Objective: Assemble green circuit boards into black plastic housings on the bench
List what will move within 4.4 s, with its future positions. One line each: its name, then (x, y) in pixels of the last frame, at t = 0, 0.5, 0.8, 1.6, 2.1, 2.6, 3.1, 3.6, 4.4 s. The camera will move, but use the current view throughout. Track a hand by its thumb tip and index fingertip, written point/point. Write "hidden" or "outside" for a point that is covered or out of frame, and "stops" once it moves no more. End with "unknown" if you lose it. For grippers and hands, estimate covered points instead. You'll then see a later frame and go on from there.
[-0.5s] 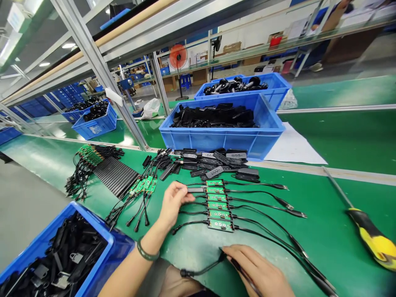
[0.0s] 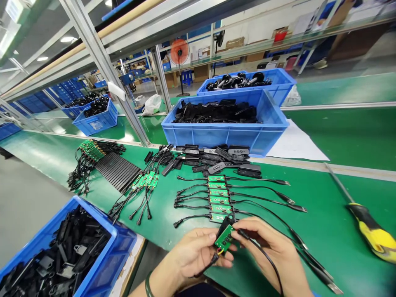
green circuit board with cables: (224, 238) (224, 236) (225, 239) (223, 250) (222, 249) (223, 249) (212, 244) stops
black plastic housing base: (222, 230) (223, 232) (224, 236) (224, 253) (222, 252) (223, 252) (213, 248) stops
left hand: (218, 235)/(230, 238) (228, 241)/(230, 239) (221, 240)/(224, 242) (216, 243)/(222, 244) (217, 245)/(222, 244) (217, 244)/(221, 245) (210, 248)/(217, 234) (202, 242)/(210, 240) (202, 242)/(206, 236)
right hand: (234, 232)/(233, 233) (227, 230)/(225, 217) (225, 234)/(223, 226) (239, 250)/(239, 260) (250, 262)/(232, 253) (252, 273)/(231, 251) (234, 254)/(218, 241) (235, 253)/(219, 245) (237, 255)/(218, 244)

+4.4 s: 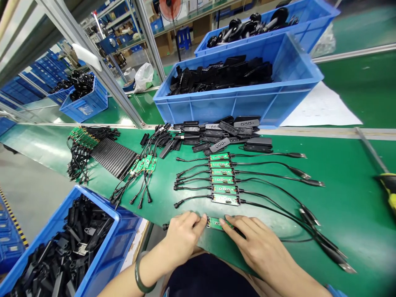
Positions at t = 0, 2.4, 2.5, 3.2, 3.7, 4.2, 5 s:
green circuit board with cables: (215, 224) (224, 208) stops
black plastic housing base: (215, 227) (223, 212) stops
black plastic housing base: hidden (162, 153) (170, 152) (224, 222) (225, 230) (229, 228) (226, 236)
left hand: (203, 223)/(207, 216) (165, 160)/(163, 149) (171, 167)/(168, 154) (221, 241)/(236, 228) (234, 240)/(233, 235) (229, 234)/(233, 238) (217, 227)/(225, 223)

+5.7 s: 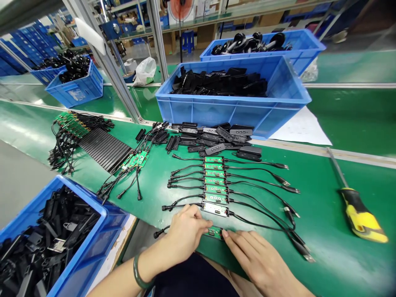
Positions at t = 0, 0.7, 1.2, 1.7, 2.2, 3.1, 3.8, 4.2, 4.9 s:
green circuit board with cables: (214, 232) (216, 232) (210, 227) (210, 228) (211, 227) (216, 219) stops
black plastic housing base: (214, 235) (216, 235) (209, 231) (209, 232) (210, 231) (217, 220) hidden hidden hidden
yellow and black screwdriver: (350, 196) (350, 196) (350, 196) (350, 196) (350, 196) hidden (250, 207) (268, 190) (240, 163)
left hand: (206, 226)/(214, 224) (208, 227)/(215, 223) (193, 227)/(202, 220) (197, 227)/(202, 228) (195, 229)/(199, 223) (232, 235)/(222, 185) (233, 233)/(222, 186) unknown

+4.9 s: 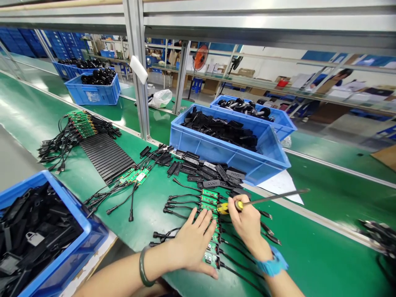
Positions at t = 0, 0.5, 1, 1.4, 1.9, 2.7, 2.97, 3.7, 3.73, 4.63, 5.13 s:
green circuit board with cables: (210, 259) (210, 259) hidden hidden hidden hidden hidden hidden hidden hidden (224, 245)
yellow and black screwdriver: (240, 205) (248, 188) (231, 188) (215, 185) (224, 191) (212, 215) (211, 228) (230, 257) (247, 254) (378, 286) (378, 286)
black plastic housing cover: hidden hidden hidden hidden hidden hidden hidden hidden hidden (239, 183) (271, 242)
left hand: (225, 279)/(217, 222) (225, 279)/(217, 222) (219, 256)/(222, 234) (224, 266)/(226, 248) (224, 268)/(227, 248) outside/(227, 247) outside/(229, 248) outside/(232, 252) outside/(231, 251) unknown
right hand: (235, 197)/(236, 204) (231, 182)/(233, 188) (221, 181)/(226, 185) (212, 175)/(214, 181) (212, 185)/(214, 190) (211, 208)/(213, 214) (209, 217)/(210, 226) (221, 239)/(221, 244) (232, 234)/(233, 237) (233, 178)/(233, 180) (264, 246)/(261, 241)

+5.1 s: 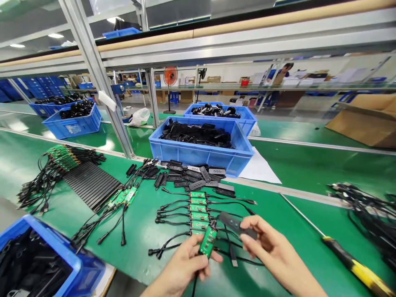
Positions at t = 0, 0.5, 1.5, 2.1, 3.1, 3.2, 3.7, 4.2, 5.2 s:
green circuit board with cables: (199, 233) (199, 233) (204, 246) (201, 241) (216, 247) (216, 250) (241, 250) (260, 244) (296, 233)
black plastic housing base: hidden hidden (203, 250) (202, 245) (214, 248) (216, 252) (241, 252) (259, 246) (296, 235)
green circuit board with cables: (208, 242) (218, 253) hidden (282, 227) stops
black plastic housing base: (209, 244) (216, 254) hidden (282, 229) stops
green circuit board with cables: (200, 225) (200, 225) (200, 225) (200, 225) (200, 225) (200, 225) (200, 225) (206, 241) (216, 247)
black plastic housing cover: (236, 225) (223, 262) hidden (282, 227) stops
black plastic housing cover: hidden hidden hidden (206, 173) (218, 250) (216, 251) (241, 250) (259, 245) (296, 233)
left hand: (213, 259)/(213, 243) outside/(227, 264) (195, 258)/(198, 243) (203, 255)/(200, 249) (227, 275)/(225, 256) (223, 267)/(225, 260) (232, 284)/(225, 251) (201, 254)/(201, 242) (234, 289)/(228, 258)
right hand: (241, 233)/(241, 228) (227, 251)/(224, 248) unknown

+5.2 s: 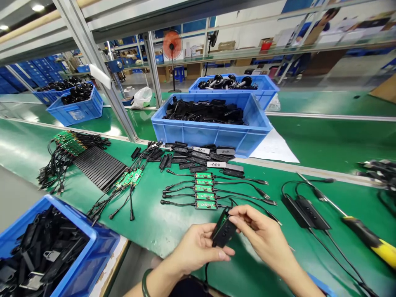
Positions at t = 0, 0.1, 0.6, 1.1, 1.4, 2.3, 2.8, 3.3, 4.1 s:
green circuit board with cables: (220, 225) (221, 228) (226, 229) (307, 210) (303, 210) (293, 210) stops
green circuit board with cables: (206, 205) (206, 205) (206, 205) (206, 206) (209, 210) (213, 216) (219, 223) (330, 212) (321, 221)
green circuit board with cables: (205, 196) (205, 196) (205, 196) (205, 196) (205, 196) (205, 196) (205, 196) (207, 197) (195, 210)
black plastic housing cover: (225, 232) (224, 231) (225, 229) (307, 211) (304, 210) (293, 210) stops
black plastic housing cover: hidden hidden hidden hidden hidden (220, 220) (219, 224) (330, 212) (321, 221)
left hand: (237, 261)/(233, 234) (235, 255)/(232, 236) (225, 243)/(229, 238) (200, 218)/(198, 205) (205, 220)/(203, 212) (230, 248)/(225, 223) (218, 237)/(223, 237) (217, 210)/(214, 178) (194, 220)/(192, 211)
right hand: (231, 216)/(229, 217) (229, 217)/(228, 218) (234, 219)/(226, 220) (298, 193)/(296, 190) (253, 175)/(253, 177) (224, 212)/(224, 206) (224, 212)/(215, 210) (308, 188)/(310, 185) (219, 161)/(220, 161)

